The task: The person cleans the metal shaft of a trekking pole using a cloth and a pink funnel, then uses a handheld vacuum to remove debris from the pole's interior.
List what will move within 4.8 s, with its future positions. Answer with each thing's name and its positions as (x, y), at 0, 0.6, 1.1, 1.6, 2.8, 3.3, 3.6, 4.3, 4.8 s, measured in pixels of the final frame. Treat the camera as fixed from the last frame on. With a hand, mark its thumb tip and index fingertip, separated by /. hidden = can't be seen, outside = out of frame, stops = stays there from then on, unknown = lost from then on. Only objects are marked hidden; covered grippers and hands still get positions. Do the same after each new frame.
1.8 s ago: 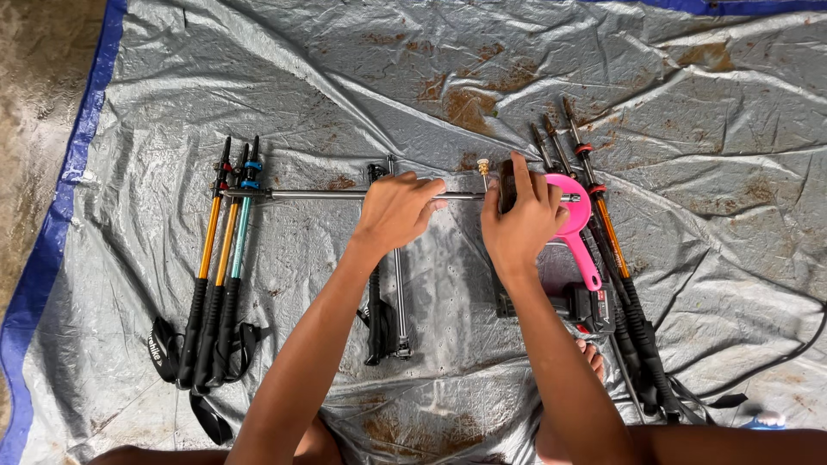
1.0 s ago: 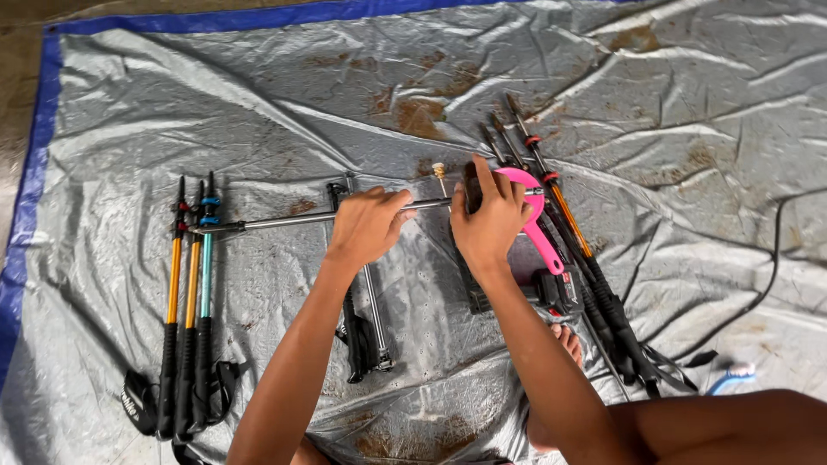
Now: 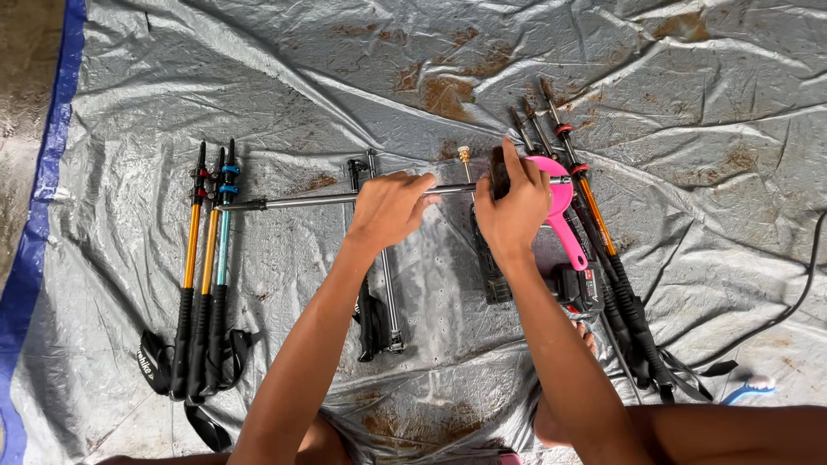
silver trekking pole section with black tip: (392, 194) (391, 195) (386, 195) (371, 195) (373, 195) (375, 197) (379, 195) (374, 198) (391, 186)
dark scrub brush: (503, 174) (477, 180) (456, 175) (481, 172) (495, 169) (468, 173) (500, 166) (518, 167) (506, 169)
left hand: (433, 200)/(424, 192) (433, 201)/(430, 193) (427, 201)/(423, 193) (419, 200)/(415, 195) (417, 199)/(412, 192) (419, 199)/(412, 192) (419, 200)/(414, 191) (408, 199)/(401, 193) (419, 192)/(407, 185)
right hand: (486, 184)/(507, 141) (461, 178)/(474, 145) (443, 179)/(447, 145) (473, 182)/(479, 145) (482, 170)/(487, 137) (459, 172)/(462, 138) (492, 167)/(498, 134) (505, 173)/(515, 135) (495, 172)/(505, 134)

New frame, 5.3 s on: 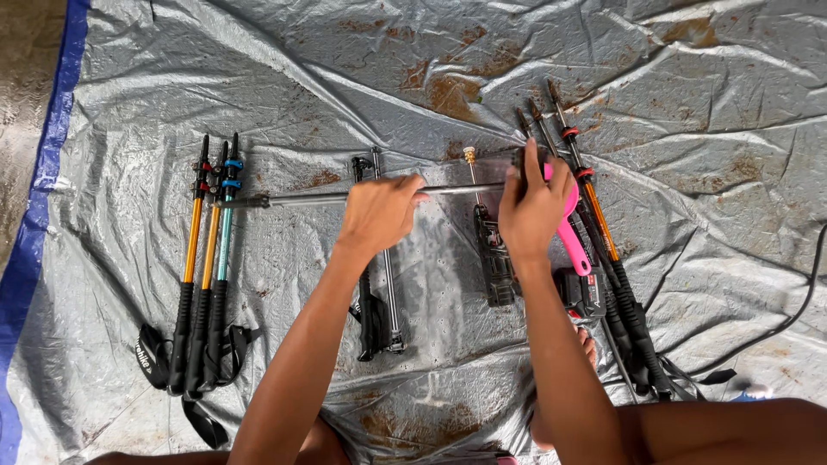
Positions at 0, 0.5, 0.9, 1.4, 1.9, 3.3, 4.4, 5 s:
silver trekking pole section with black tip: (394, 194) (394, 200) (406, 199) (407, 200) (402, 199) (434, 202) (434, 204) (411, 201)
dark scrub brush: (526, 173) (494, 185) (481, 182) (467, 189) (485, 184) (460, 191) (437, 196) (484, 185)
left hand: (419, 200)/(413, 195) (421, 205)/(413, 201) (429, 204)/(419, 199) (427, 205)/(417, 202) (422, 204)/(413, 201) (420, 210)/(401, 209) (415, 209)/(400, 212) (401, 205)/(382, 216)
right hand: (513, 173)/(531, 144) (482, 188)/(490, 153) (465, 184)/(473, 148) (457, 191)/(460, 156) (476, 185)/(483, 151) (449, 190)/(451, 156) (425, 202)/(421, 169) (473, 183)/(475, 152)

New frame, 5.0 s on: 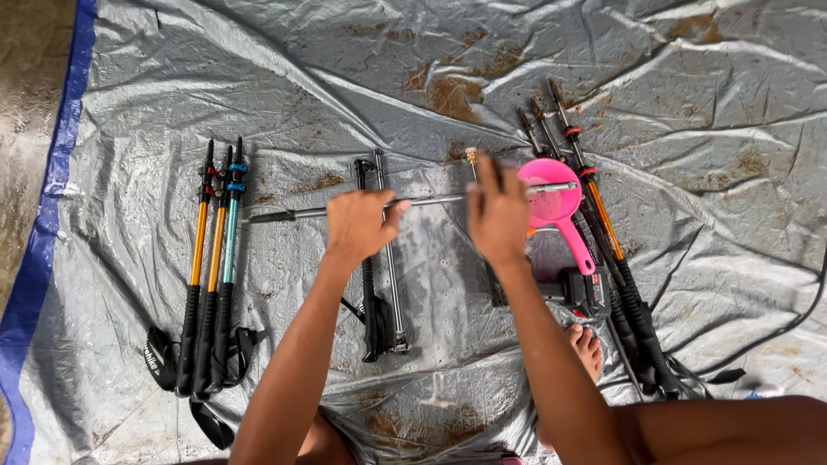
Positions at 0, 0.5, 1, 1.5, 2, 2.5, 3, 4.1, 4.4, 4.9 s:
silver trekking pole section with black tip: (413, 201) (415, 191) (404, 187) (408, 205) (408, 210) (390, 203) (391, 205) (383, 211) (365, 209) (346, 212)
dark scrub brush: (486, 185) (447, 197) (462, 182) (495, 181) (469, 193) (446, 199) (484, 190) (455, 197) (480, 189) (513, 184)
left hand: (403, 206)/(385, 217) (421, 191)/(390, 185) (413, 184)/(414, 199) (421, 209)/(416, 209) (423, 211)/(419, 210) (418, 204)/(412, 206) (421, 209)/(411, 208) (422, 209)/(408, 205) (409, 209)/(397, 204) (400, 209)/(385, 206)
right hand: (475, 183)/(476, 152) (439, 202)/(438, 170) (447, 187)/(467, 152) (483, 176)/(493, 152) (454, 199)/(453, 169) (431, 207)/(427, 182) (474, 189)/(474, 164) (451, 196)/(447, 175) (470, 189)/(469, 165) (507, 182)/(510, 161)

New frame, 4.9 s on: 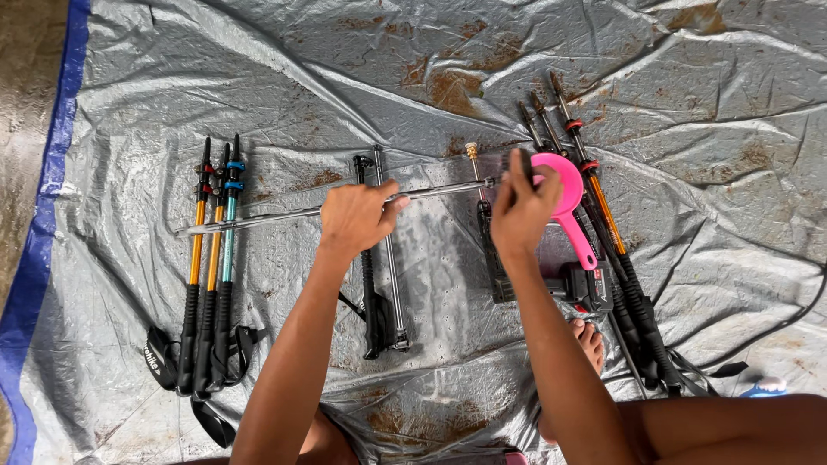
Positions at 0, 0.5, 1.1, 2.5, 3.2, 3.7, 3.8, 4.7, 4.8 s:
silver trekking pole section with black tip: (346, 207) (359, 204) (321, 223) (345, 244) (336, 226) (333, 224) (317, 226) (337, 238) (330, 241)
dark scrub brush: (516, 177) (510, 176) (477, 189) (464, 184) (462, 214) (466, 211) (470, 209) (454, 199) (461, 207)
left hand: (402, 204)/(386, 200) (410, 202)/(377, 206) (430, 207)/(426, 205) (434, 212)/(435, 199) (431, 194)/(430, 191) (432, 194)/(432, 188) (432, 195)/(434, 189) (432, 200)/(433, 196) (432, 207)/(429, 194)
right hand: (510, 176)/(513, 153) (495, 179)/(512, 144) (463, 191)/(467, 160) (453, 188)/(467, 155) (452, 217)/(455, 194) (458, 214)/(463, 188) (459, 213)/(466, 188) (444, 203)/(453, 176) (453, 210)/(460, 184)

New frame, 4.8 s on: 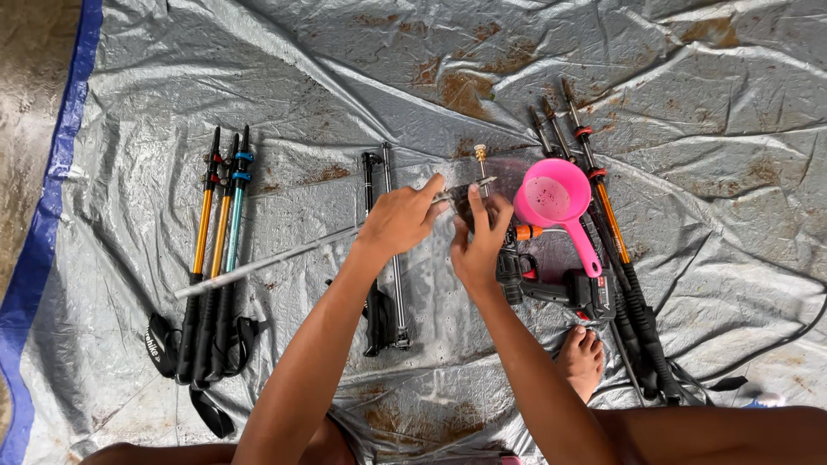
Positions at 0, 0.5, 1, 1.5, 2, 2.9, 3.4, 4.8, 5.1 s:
silver trekking pole section with black tip: (337, 236) (332, 233) (323, 236) (322, 239) (332, 241) (344, 247) (346, 247) (317, 238) (316, 228)
dark scrub brush: (470, 208) (466, 211) (458, 208) (482, 201) (505, 191) (498, 199) (461, 202) (468, 202) (471, 212)
left hand: (441, 207)/(438, 194) (436, 204)/(431, 205) (433, 207)/(424, 217) (441, 203)/(431, 210) (440, 205)/(433, 212) (447, 201)/(437, 213) (439, 199)/(434, 216) (430, 202)/(428, 206) (439, 192)/(435, 197)
right hand: (462, 211)/(470, 185) (457, 216)/(466, 192) (445, 211)/(454, 185) (467, 203)/(482, 173) (493, 192)/(515, 162) (481, 193)/(506, 162) (451, 210)/(466, 180) (459, 207)/(464, 179) (471, 218)/(474, 195)

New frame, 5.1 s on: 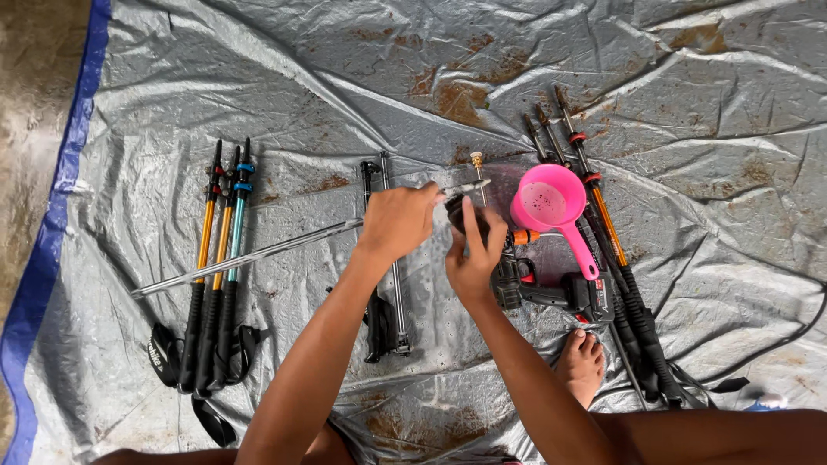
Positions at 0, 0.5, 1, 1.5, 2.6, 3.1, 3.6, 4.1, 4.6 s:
silver trekking pole section with black tip: (314, 236) (290, 240) (282, 232) (290, 237) (267, 232) (297, 231) (304, 242) (282, 224) (289, 235)
dark scrub brush: (465, 217) (462, 204) (479, 191) (449, 204) (472, 197) (475, 195) (478, 195) (481, 193) (473, 198)
left hand: (434, 199)/(429, 203) (427, 208)/(421, 210) (420, 213)/(416, 211) (419, 214)/(417, 216) (414, 218)/(408, 218) (421, 215)/(414, 216) (419, 224)/(421, 214) (414, 216)/(411, 220) (421, 223)/(419, 218)
right hand: (466, 223)/(467, 201) (477, 211)/(449, 189) (491, 195)/(462, 177) (458, 208)/(427, 194) (476, 203)/(452, 187) (479, 201)/(453, 189) (482, 203)/(454, 192) (486, 203)/(459, 187) (477, 202)/(449, 193)

